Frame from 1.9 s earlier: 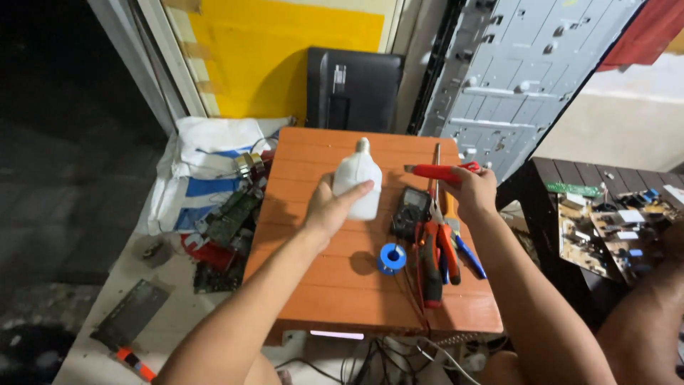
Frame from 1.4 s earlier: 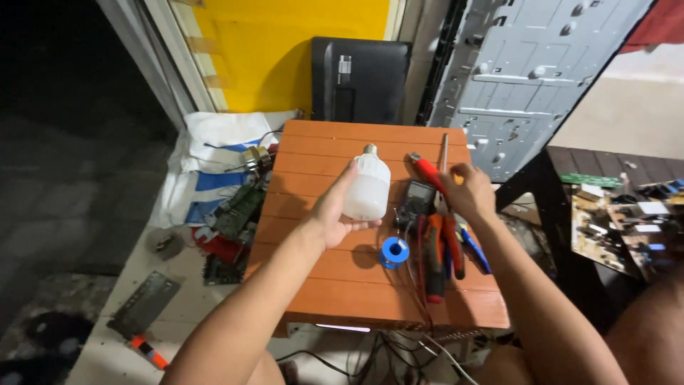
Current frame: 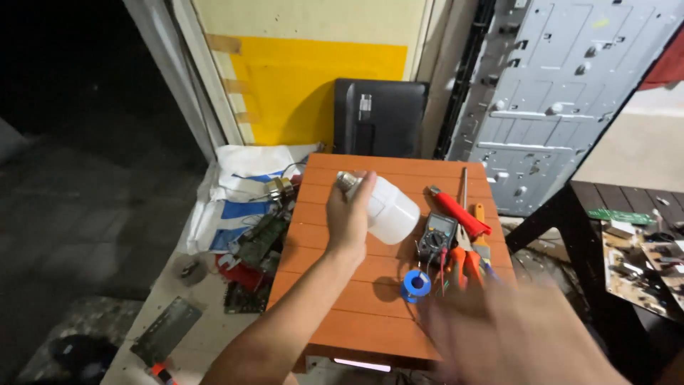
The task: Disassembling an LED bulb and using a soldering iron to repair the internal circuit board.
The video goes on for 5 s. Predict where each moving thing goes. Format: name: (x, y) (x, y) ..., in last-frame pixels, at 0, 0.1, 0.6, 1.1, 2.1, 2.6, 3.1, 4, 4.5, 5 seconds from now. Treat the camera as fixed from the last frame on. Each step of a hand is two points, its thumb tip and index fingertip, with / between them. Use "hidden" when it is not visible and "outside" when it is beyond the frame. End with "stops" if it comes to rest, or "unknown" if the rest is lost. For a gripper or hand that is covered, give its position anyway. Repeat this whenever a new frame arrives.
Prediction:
white LED bulb body with screw base: (369, 195) (382, 195) (392, 180) (387, 185) (380, 179) (388, 181) (394, 183) (400, 188) (399, 190) (413, 194)
frosted bulb diffuser cover: (395, 217) (408, 217) (421, 198) (418, 201) (415, 195) (423, 198) (431, 202) (438, 209) (439, 211) (453, 216)
left hand: (375, 171)/(366, 173) (374, 165)/(379, 175) (382, 153)/(389, 159) (375, 159)/(378, 166) (366, 151)/(375, 150) (371, 150)/(380, 147) (375, 150)/(386, 152) (385, 149)/(392, 155) (380, 154)/(393, 155) (393, 161)/(407, 164)
right hand: (449, 337)/(442, 320) (403, 256)/(415, 191) (399, 209)/(431, 168) (420, 198)/(421, 169) (501, 127)/(524, 106) outside outside (579, 171)/(614, 146) outside (641, 268)/(605, 243)

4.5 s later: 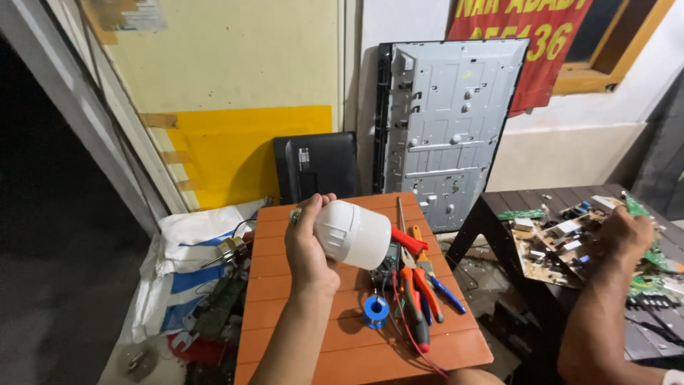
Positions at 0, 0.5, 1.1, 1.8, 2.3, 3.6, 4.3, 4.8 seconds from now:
white LED bulb body with screw base: (335, 228) (347, 230) (329, 224) (346, 227) (350, 223) (313, 218) (316, 227) (318, 225)
frosted bulb diffuser cover: (369, 240) (382, 241) (366, 227) (376, 232) (375, 230) (333, 215) (332, 228) (337, 225)
left hand: (314, 202)/(325, 201) (326, 205)/(337, 206) (297, 194)/(320, 200) (328, 201)/(337, 205) (342, 200)/(347, 196) (302, 203)/(313, 201) (303, 209)/(310, 209) (304, 208)/(310, 210)
right hand: (623, 210)/(622, 222) (520, 255)/(491, 241) (354, 234)/(366, 188) (372, 210)/(366, 207) (378, 198)/(366, 209) (325, 203)/(334, 195) (337, 205)/(334, 216) (340, 207)/(340, 212)

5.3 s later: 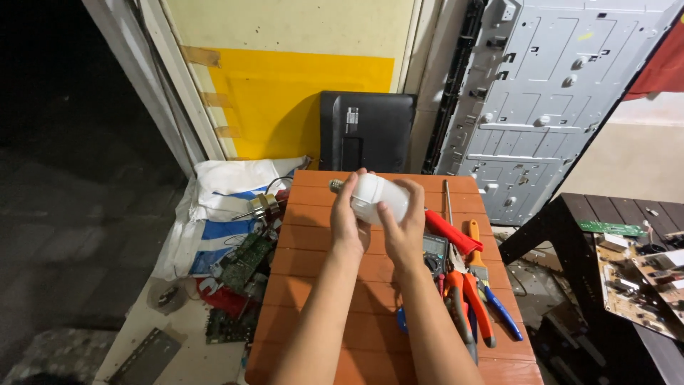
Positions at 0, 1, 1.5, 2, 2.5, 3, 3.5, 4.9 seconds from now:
white LED bulb body with screw base: (364, 195) (342, 204) (343, 201) (346, 205) (348, 198) (350, 193) (353, 198) (358, 197)
frosted bulb diffuser cover: (392, 203) (379, 213) (395, 204) (370, 228) stops
blue solder wire spool: (403, 319) (401, 316) (380, 314) stops
left hand: (351, 176)/(361, 174) (329, 185)/(331, 186) (314, 189)/(340, 183) (323, 187)/(343, 184) (326, 176)/(347, 170) (321, 176)/(352, 176) (321, 174)/(358, 180) (330, 176)/(359, 184)
right hand: (384, 200)/(398, 181) (398, 186)/(390, 194) (392, 195)/(412, 184) (373, 204)/(380, 189) (347, 216)/(370, 191) (355, 211)/(370, 188) (354, 214)/(370, 188) (361, 205)/(378, 184)

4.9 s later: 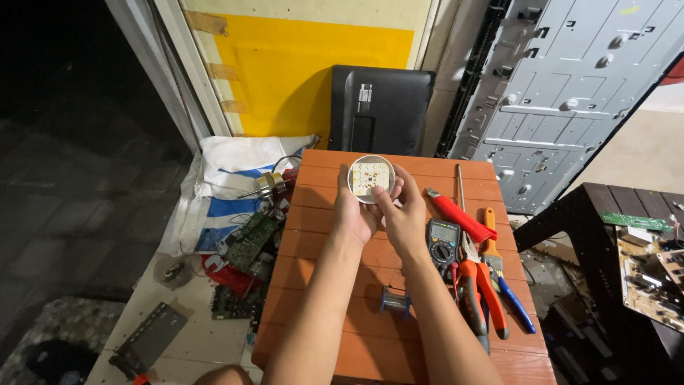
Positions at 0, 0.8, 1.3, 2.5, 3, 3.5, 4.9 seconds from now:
white LED bulb body with screw base: (371, 179) (368, 172) (370, 184) (370, 182) (398, 175) (408, 187) (411, 189)
left hand: (342, 155)/(372, 164) (342, 155)/(370, 166) (350, 153)/(373, 165) (348, 155)/(371, 163) (374, 159)/(384, 153) (387, 173)/(379, 190) (391, 175)/(382, 203)
right hand: (374, 187)/(393, 165) (389, 183)/(395, 167) (362, 198)/(380, 166) (364, 199)/(388, 170) (404, 184)/(428, 161) (425, 178)/(413, 168) (430, 173)/(418, 178)

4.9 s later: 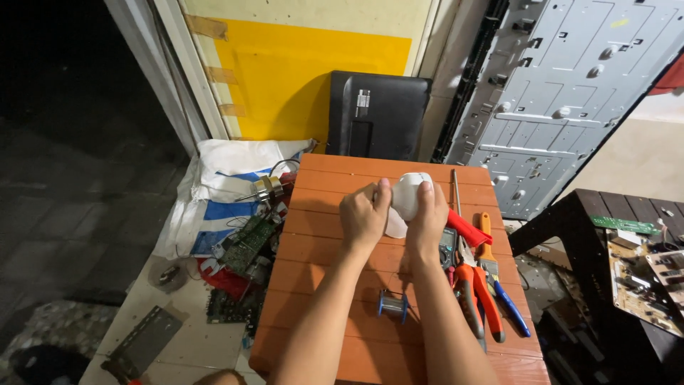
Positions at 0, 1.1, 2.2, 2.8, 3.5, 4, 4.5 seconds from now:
white LED bulb body with screw base: (408, 195) (410, 194) (415, 194) (394, 190) (407, 192) (391, 200) (386, 191)
left hand: (388, 181)/(380, 208) (422, 196)/(409, 186) (413, 190)/(388, 195) (413, 205)/(390, 164) (411, 196)/(397, 163) (392, 177)/(388, 182) (373, 172)/(382, 170)
right hand: (426, 179)/(415, 184) (437, 180)/(403, 181) (447, 188)/(416, 180) (436, 186)/(408, 183) (437, 181)/(426, 200) (419, 188)/(417, 197) (474, 183)/(504, 167)

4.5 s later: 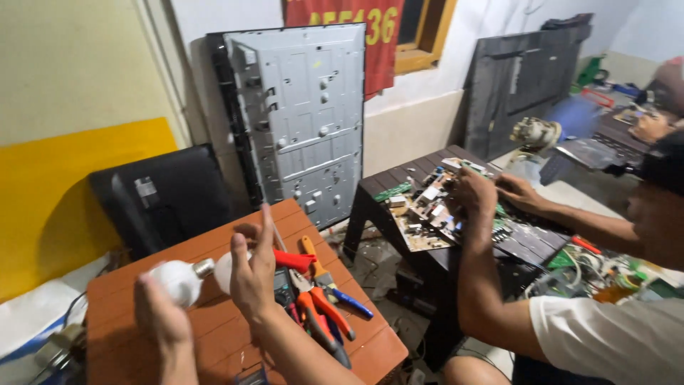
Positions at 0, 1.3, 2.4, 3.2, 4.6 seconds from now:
white LED bulb body with screw base: (177, 282) (208, 261) (207, 267) (220, 273) (211, 273)
left hand: (145, 276)/(166, 264) (194, 277)/(181, 273) (201, 275)/(180, 259) (233, 283)/(205, 259) (200, 277)/(193, 263)
right hand: (234, 237)/(258, 208) (244, 243)/(229, 260) (226, 251)/(224, 268) (224, 256)/(226, 273) (228, 252)/(230, 270)

